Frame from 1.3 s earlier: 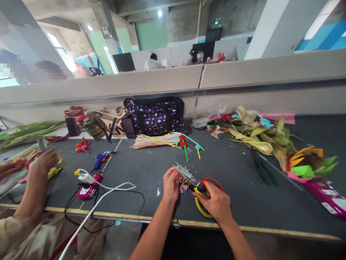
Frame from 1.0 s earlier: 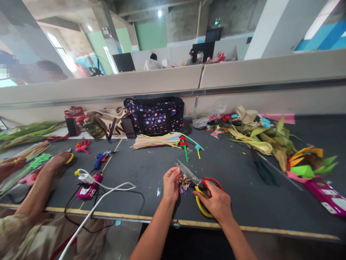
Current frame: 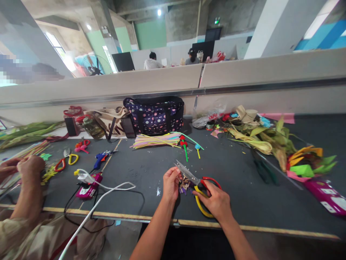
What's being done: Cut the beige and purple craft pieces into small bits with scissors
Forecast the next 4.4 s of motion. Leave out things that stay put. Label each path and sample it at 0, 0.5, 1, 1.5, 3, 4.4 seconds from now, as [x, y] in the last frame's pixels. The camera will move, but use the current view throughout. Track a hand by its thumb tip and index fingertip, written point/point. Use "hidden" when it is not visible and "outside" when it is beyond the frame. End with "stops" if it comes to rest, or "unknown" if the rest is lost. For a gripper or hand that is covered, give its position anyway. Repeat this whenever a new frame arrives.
scissors with red and yellow handles: [199, 185] [198, 185] [198, 186] [198, 186] [198, 186] [203, 179]
small beige craft piece: [178, 168] [176, 168] [177, 168] [177, 168] [176, 168] [166, 168]
left hand: [180, 170]/[179, 170] [179, 170]/[178, 170] [179, 171]/[178, 170] [180, 171]/[178, 170] [180, 171]/[178, 170] [168, 169]/[167, 168]
right hand: [196, 192]/[202, 181] [195, 193]/[202, 182] [196, 193]/[202, 182] [196, 193]/[202, 182] [195, 193]/[202, 183] [199, 185]/[208, 179]

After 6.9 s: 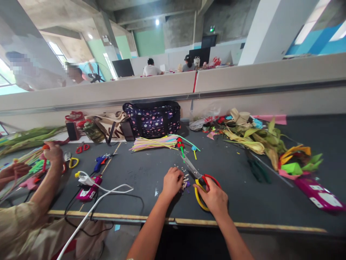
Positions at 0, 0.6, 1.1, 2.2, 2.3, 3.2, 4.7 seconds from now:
scissors with red and yellow handles: [201, 179] [200, 179] [198, 181] [195, 184] stops
left hand: [182, 177]/[184, 178] [182, 177]/[185, 178] [176, 167]/[177, 168] [176, 169]/[175, 170] [176, 169]/[175, 169] [176, 170]/[174, 170] [177, 171]/[175, 171]
right hand: [198, 184]/[204, 178] [197, 184]/[204, 178] [195, 187]/[201, 178] [193, 190]/[199, 179] [194, 190]/[200, 180] [192, 192]/[198, 181] [193, 193]/[199, 183]

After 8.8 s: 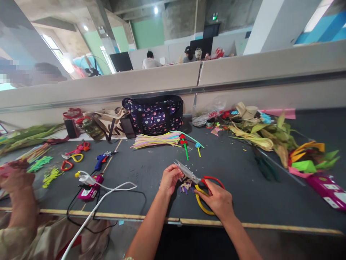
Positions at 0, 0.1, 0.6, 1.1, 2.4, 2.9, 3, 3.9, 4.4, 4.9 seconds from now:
scissors with red and yellow handles: [200, 183] [199, 184] [199, 184] [198, 184] [204, 178] [204, 178] [204, 178] [202, 180] [199, 182] [199, 182]
left hand: [181, 170]/[178, 169] [181, 170]/[178, 169] [182, 171]/[179, 169] [181, 171]/[178, 170] [176, 169]/[178, 166] [186, 175]/[189, 175] [185, 175]/[188, 177] [179, 165]/[179, 165] stops

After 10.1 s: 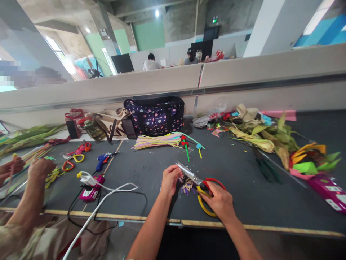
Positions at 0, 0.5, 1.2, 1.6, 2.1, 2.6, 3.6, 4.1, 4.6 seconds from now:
scissors with red and yellow handles: [201, 184] [201, 184] [205, 179] [206, 182] [207, 182] [207, 188] [199, 195] [198, 195] [202, 193]
left hand: [181, 169]/[180, 168] [181, 169]/[180, 167] [180, 167]/[180, 165] [181, 167]/[180, 165] [174, 166]/[174, 166] [174, 168]/[173, 168] [184, 173]/[180, 173] stops
right hand: [201, 191]/[204, 183] [201, 191]/[205, 183] [201, 186]/[209, 179] [204, 189]/[209, 182] [204, 188]/[212, 182] [208, 194]/[212, 189] [202, 201]/[198, 188] [202, 201]/[197, 188] [205, 198]/[200, 187]

